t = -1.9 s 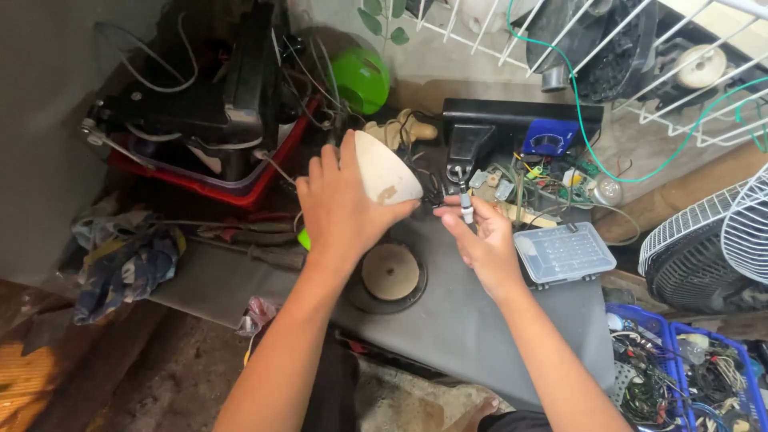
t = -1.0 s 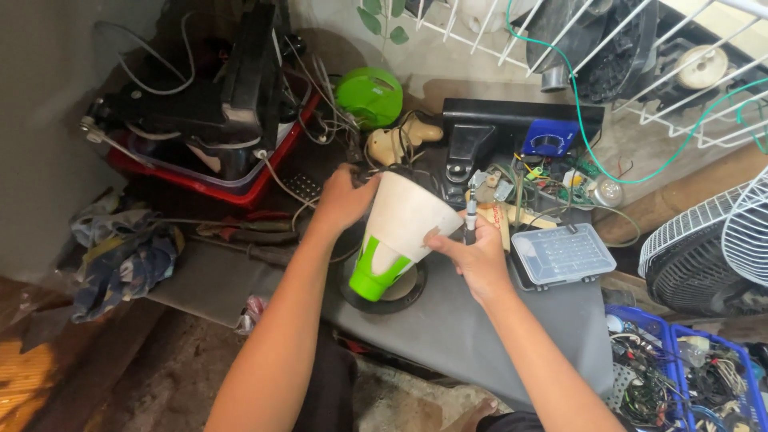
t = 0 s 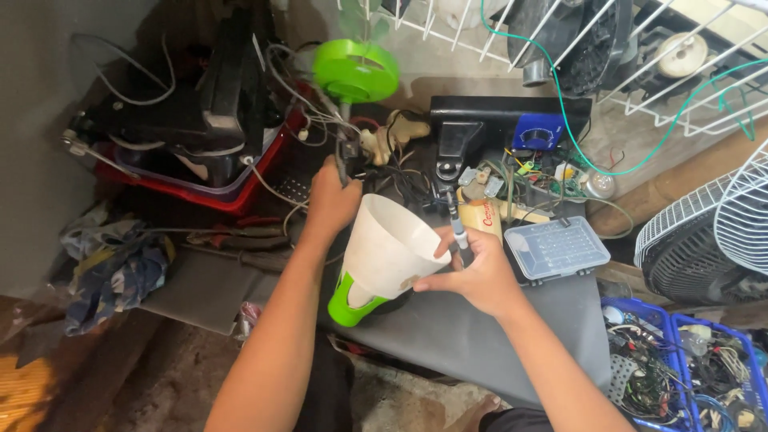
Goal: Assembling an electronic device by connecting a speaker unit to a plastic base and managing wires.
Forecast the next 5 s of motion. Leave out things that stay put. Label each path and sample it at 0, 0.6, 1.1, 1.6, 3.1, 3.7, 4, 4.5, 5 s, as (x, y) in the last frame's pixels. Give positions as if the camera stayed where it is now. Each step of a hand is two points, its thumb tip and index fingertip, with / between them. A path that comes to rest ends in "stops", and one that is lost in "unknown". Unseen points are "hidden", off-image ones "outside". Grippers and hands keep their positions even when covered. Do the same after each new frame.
green and white gooseneck desk lamp: (372, 222) (353, 223) (358, 225) (357, 229) (358, 213) (358, 213) (356, 212) (359, 207) (360, 200)
black and silver screwdriver: (457, 230) (455, 247) (509, 187) (497, 139) (439, 244) (437, 262) stops
tangled beige wires: (322, 118) (344, 127) (356, 138) (349, 152) (351, 145) (353, 141) (333, 144) (342, 138) (329, 124)
bulky black appliance with grey cord: (186, 106) (186, 106) (200, 117) (196, 115) (195, 133) stops
left hand: (351, 183)/(345, 170) (363, 176)/(369, 155) (377, 198)/(388, 170) (373, 209)/(389, 173) (356, 145)/(372, 151) (355, 141)/(371, 147) (328, 134)/(342, 141) (372, 162)/(344, 157) (342, 132)/(353, 134)
right hand: (412, 284)/(439, 259) (434, 300)/(440, 277) (468, 193)/(475, 177) (450, 133)/(469, 132) (438, 250)/(435, 245) (413, 204)/(424, 179) (376, 195)/(371, 161) (382, 160)/(370, 132) (439, 146)/(456, 137)

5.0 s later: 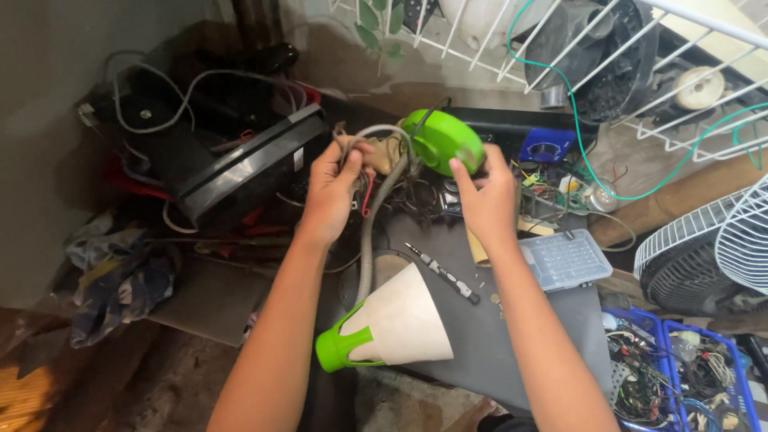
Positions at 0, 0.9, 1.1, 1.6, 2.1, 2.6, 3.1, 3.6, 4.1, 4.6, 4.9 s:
green and white gooseneck desk lamp: (372, 214) (391, 211) (394, 207) (400, 197) (405, 196) (406, 181) (427, 183) (444, 168) (431, 184) (415, 169) (429, 186)
tangled beige wires: (356, 150) (348, 143) (351, 150) (343, 181) stops
bulky black appliance with grey cord: (214, 146) (206, 145) (209, 153) (209, 153) (194, 159) (196, 171) stops
left hand: (358, 148)/(369, 149) (368, 154)/(342, 128) (364, 168)/(346, 157) (353, 183)/(343, 156) (336, 160)/(338, 134) (354, 199)/(353, 160) (314, 170)/(315, 159) (307, 145)/(352, 135) (308, 145)/(367, 117) (456, 230)/(449, 181) (446, 245)/(448, 221)
right hand: (453, 162)/(469, 153) (494, 178)/(506, 184) (502, 174)/(514, 183) (521, 184)/(531, 198) (527, 189)/(536, 204) (532, 190)/(538, 200) (561, 198)/(565, 207) (537, 228)/(540, 228) (443, 278)/(459, 280) (420, 290)/(424, 255) (473, 280)/(477, 283)

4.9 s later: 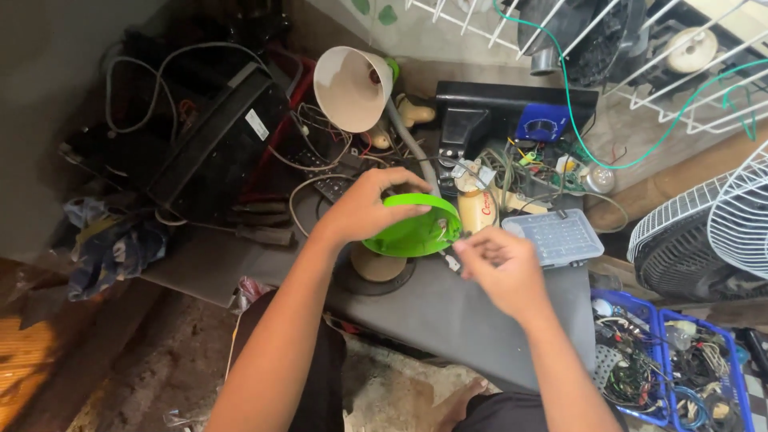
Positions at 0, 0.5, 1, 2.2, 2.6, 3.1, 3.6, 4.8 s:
green and white gooseneck desk lamp: (415, 150) (428, 147) (438, 153) (434, 158) (434, 159) (426, 157) (414, 148) (418, 149)
left hand: (430, 209)/(434, 186) (424, 186)/(428, 175) (432, 197)/(440, 187) (435, 211)/(433, 197) (438, 212)/(427, 204) (426, 213)/(418, 199) (419, 214)/(416, 202) (423, 199)/(411, 189)
right hand: (458, 247)/(462, 251) (460, 239)/(475, 221) (469, 222)/(484, 206) (450, 220)/(454, 217) (447, 240)/(445, 221) (467, 191)/(458, 189) (424, 174)/(420, 180) (440, 249)/(443, 234)

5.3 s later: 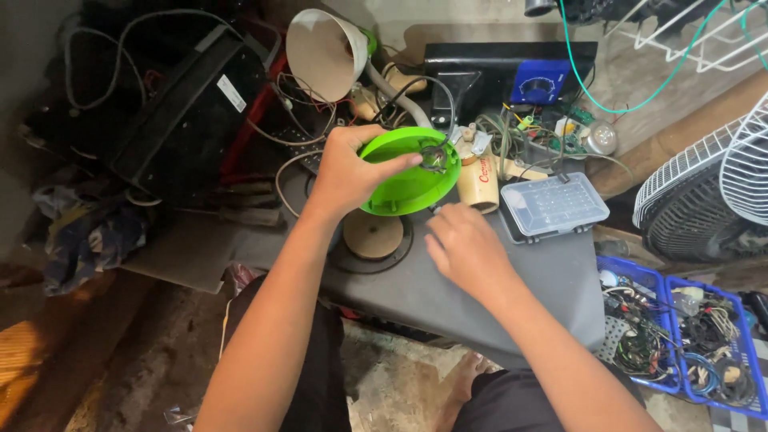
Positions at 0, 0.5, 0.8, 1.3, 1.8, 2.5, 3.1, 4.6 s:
round black base cover with weight disc: (372, 238) (364, 239) (367, 240) (367, 241) (370, 238) (383, 243) (393, 237) (440, 192)
left hand: (417, 162)/(402, 151) (415, 162)/(404, 151) (414, 164)/(402, 153) (416, 165)/(403, 153) (414, 165)/(402, 152) (418, 163)/(403, 151) (415, 164)/(403, 152) (393, 126)/(408, 158)
right hand: (428, 236)/(433, 227) (373, 275)/(372, 243) (376, 266)/(376, 233) (371, 273)/(369, 228) (379, 265)/(375, 229) (399, 281)/(391, 259) (421, 243)/(418, 224) (457, 177)/(468, 156)

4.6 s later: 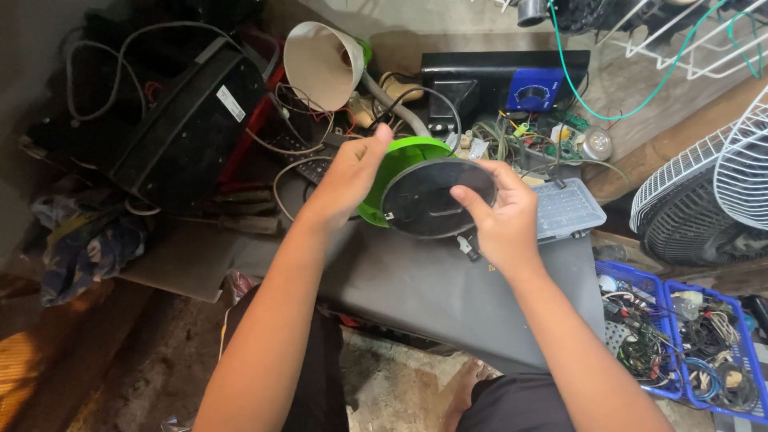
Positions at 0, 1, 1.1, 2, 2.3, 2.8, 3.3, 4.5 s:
round black base cover with weight disc: (438, 198) (457, 197) (460, 196) (461, 214) (456, 198) (469, 183) (483, 180) (429, 190)
left hand: (391, 134)/(406, 165) (390, 133)/(410, 162) (390, 133)/(410, 162) (457, 188)/(462, 171) (444, 171)/(449, 156) (435, 192)/(440, 162) (418, 170)/(426, 147) (381, 172)/(397, 149)
right hand: (455, 184)/(465, 162) (474, 183)/(487, 164) (478, 181)/(495, 160) (467, 189)/(480, 169) (464, 195)/(487, 161) (489, 178)/(500, 161) (487, 184)/(506, 163) (445, 184)/(462, 154)

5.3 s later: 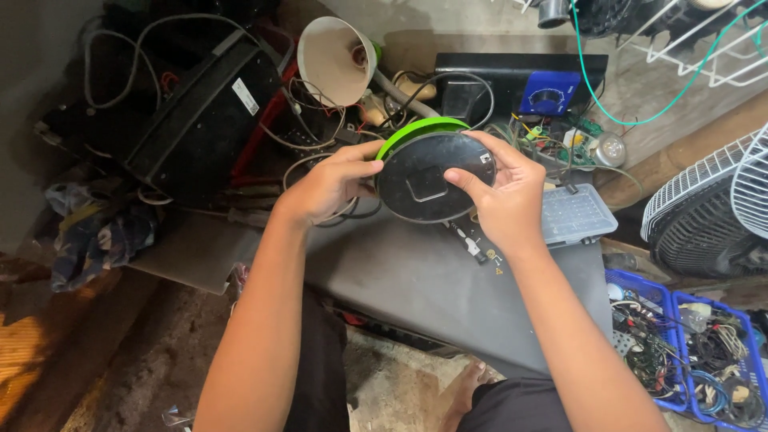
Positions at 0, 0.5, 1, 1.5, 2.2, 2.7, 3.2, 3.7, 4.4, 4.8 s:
green and white gooseneck desk lamp: (419, 108) (418, 107) (421, 113) (426, 116) (425, 120) stops
round black base cover with weight disc: (436, 176) (488, 185) (530, 160) (453, 215) (467, 208) (461, 223) (501, 252) (486, 229) (481, 236) (474, 225)
left hand: (390, 164)/(404, 142) (380, 162)/(406, 131) (377, 169)/(417, 125) (377, 177)/(415, 156) (394, 182)/(414, 152) (424, 194)/(443, 165) (439, 202)/(434, 168) (448, 205)/(436, 168) (439, 192)/(456, 168) (444, 190)/(457, 169)
right hand: (446, 169)/(467, 132) (504, 175)/(526, 143) (545, 152)/(542, 137) (463, 201)/(464, 156) (472, 197)/(482, 166) (466, 213)/(470, 180) (502, 241)/(490, 164) (485, 217)/(478, 180) (480, 226)/(470, 170) (473, 213)/(466, 159)

